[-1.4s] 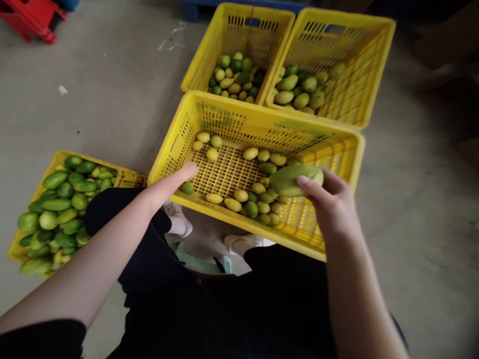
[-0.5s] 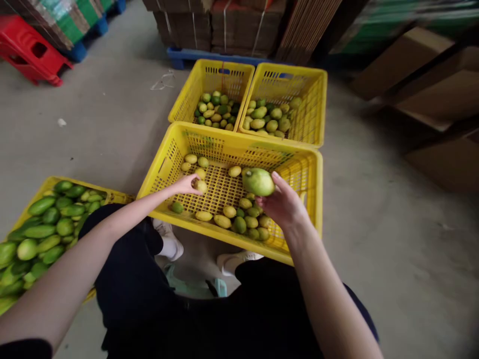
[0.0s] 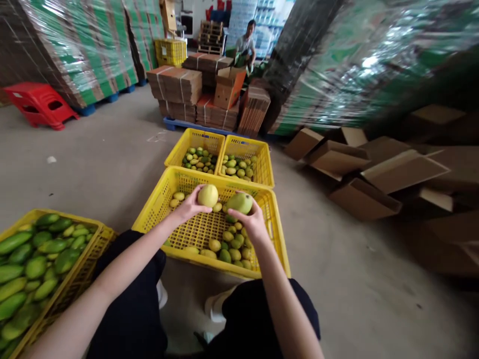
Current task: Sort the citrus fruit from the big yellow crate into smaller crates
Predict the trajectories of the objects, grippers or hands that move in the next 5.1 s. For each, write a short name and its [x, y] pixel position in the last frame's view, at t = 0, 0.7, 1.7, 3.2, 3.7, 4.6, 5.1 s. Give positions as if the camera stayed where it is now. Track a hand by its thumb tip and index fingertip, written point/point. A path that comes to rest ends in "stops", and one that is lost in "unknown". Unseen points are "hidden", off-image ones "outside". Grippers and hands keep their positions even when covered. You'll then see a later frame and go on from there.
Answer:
large green lemon: [239, 203] [237, 206] [241, 203] [237, 211] [235, 213] [229, 216] [233, 212]
round yellow lemon: [208, 195] [216, 204] [213, 194] [204, 199] [205, 201] [202, 198] [206, 200]
left hand: [213, 211]/[211, 188] [220, 211]/[220, 196] [219, 207]/[214, 186] [201, 188]/[209, 189] [204, 190]/[211, 191] [200, 188]/[207, 191] [205, 189]/[211, 191]
right hand: [228, 209]/[236, 195] [229, 208]/[237, 195] [227, 203]/[245, 192] [242, 199]/[237, 199] [239, 199]/[237, 200] [229, 202]/[229, 203] [238, 201]/[233, 201]

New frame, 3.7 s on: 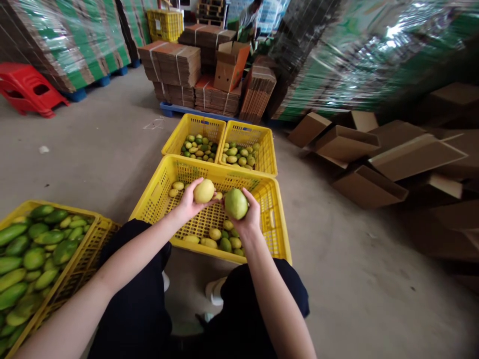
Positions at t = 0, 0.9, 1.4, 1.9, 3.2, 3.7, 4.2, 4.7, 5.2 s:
large green lemon: [236, 203] [229, 207] [233, 202] [234, 204] [233, 201] [232, 202] [232, 201] [231, 201] [235, 192]
round yellow lemon: [204, 191] [201, 188] [204, 191] [205, 191] [210, 190] [211, 190] [211, 191] [212, 190] [216, 189]
left hand: [202, 179]/[210, 181] [198, 177]/[206, 181] [203, 179]/[210, 181] [201, 182]/[212, 179] [205, 182]/[215, 185] [208, 181]/[214, 182] [208, 181]/[214, 184] [212, 182]/[212, 181] [220, 201]/[218, 180]
right hand: [240, 189]/[238, 190] [229, 192]/[229, 193] [239, 190]/[233, 191] [240, 192]/[236, 191] [237, 192]/[231, 192] [236, 192]/[231, 193] [236, 193]/[231, 193] [233, 190]/[230, 193] [231, 196]/[232, 182]

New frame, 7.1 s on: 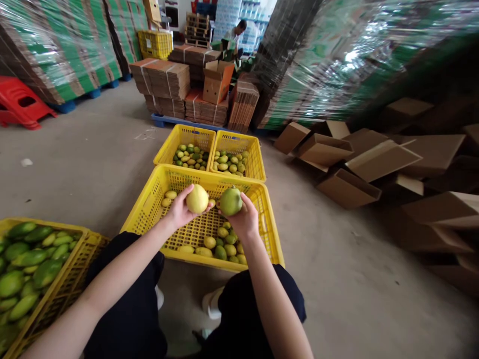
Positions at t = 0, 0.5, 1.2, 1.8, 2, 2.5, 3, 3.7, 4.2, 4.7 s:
large green lemon: [231, 201] [228, 207] [229, 210] [228, 201] [227, 196] [232, 192] [232, 196] [233, 203] [226, 194] [229, 191]
round yellow lemon: [197, 198] [193, 202] [193, 198] [194, 198] [197, 195] [203, 191] [198, 194] [199, 194] [202, 189] [198, 187]
left hand: [194, 184]/[204, 187] [190, 191]/[198, 190] [191, 188]/[202, 187] [192, 186]/[195, 177] [192, 183]/[195, 174] [196, 179]/[199, 170] [193, 177]/[198, 168] [194, 178]/[196, 177] [195, 179]/[200, 171] [191, 174]/[197, 175]
right hand: [237, 193]/[232, 192] [233, 194]/[227, 196] [233, 196]/[226, 199] [237, 189]/[230, 182] [239, 183]/[232, 177] [241, 177]/[238, 171] [242, 180]/[238, 176] [242, 183]/[235, 184] [234, 185]/[231, 181] [236, 182]/[226, 178]

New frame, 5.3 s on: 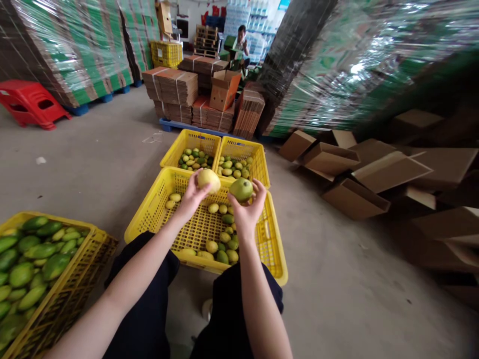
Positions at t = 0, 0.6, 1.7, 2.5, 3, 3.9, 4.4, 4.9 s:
large green lemon: [241, 189] [238, 192] [225, 198] [226, 198] [240, 204] [224, 242] [241, 153] hidden
round yellow lemon: [208, 181] [203, 185] [198, 192] [203, 193] [200, 232] hidden hidden hidden
left hand: [209, 183]/[205, 172] [201, 178]/[205, 171] [191, 179]/[194, 172] [196, 182]/[201, 175] [195, 220]/[201, 221] [191, 239]/[190, 244] stops
right hand: [233, 195]/[253, 181] [240, 190]/[243, 183] [235, 187]/[232, 182] [232, 187]/[230, 182] [245, 197]/[243, 192] [224, 231]/[223, 231] [243, 187]/[240, 186] [217, 237]/[218, 236]

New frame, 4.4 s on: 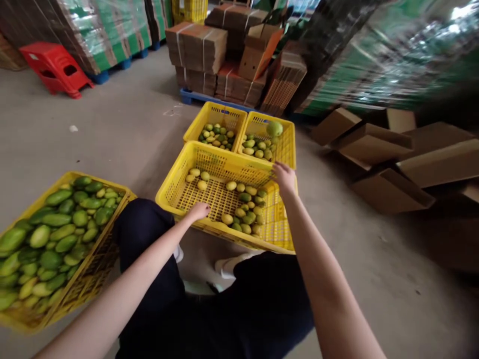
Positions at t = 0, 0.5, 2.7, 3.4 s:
oblong yellow lemon with green tip: [208, 219] [208, 219] [213, 218] [239, 171]
large bumpy yellow lemon: hidden hidden [284, 188] [275, 197]
left hand: [209, 210]/[209, 214] [210, 211]/[211, 215] [226, 213]/[218, 212] [244, 174]/[246, 163]
right hand: [271, 166]/[267, 164] [236, 212]/[236, 211] [291, 178]/[280, 178] [284, 191]/[273, 183]

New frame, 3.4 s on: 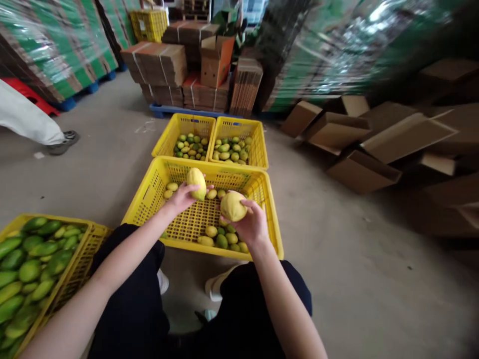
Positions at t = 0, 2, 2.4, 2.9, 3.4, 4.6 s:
oblong yellow lemon with green tip: [196, 183] hidden [196, 196] [200, 184] [199, 183] [192, 181]
large bumpy yellow lemon: [234, 206] [213, 204] [211, 204] [221, 190] [220, 188] [222, 186]
right hand: [240, 200]/[231, 191] [211, 188]/[207, 197] [211, 191]/[208, 196] [210, 198]/[226, 182] [211, 197]/[225, 181] [231, 178]/[222, 178]

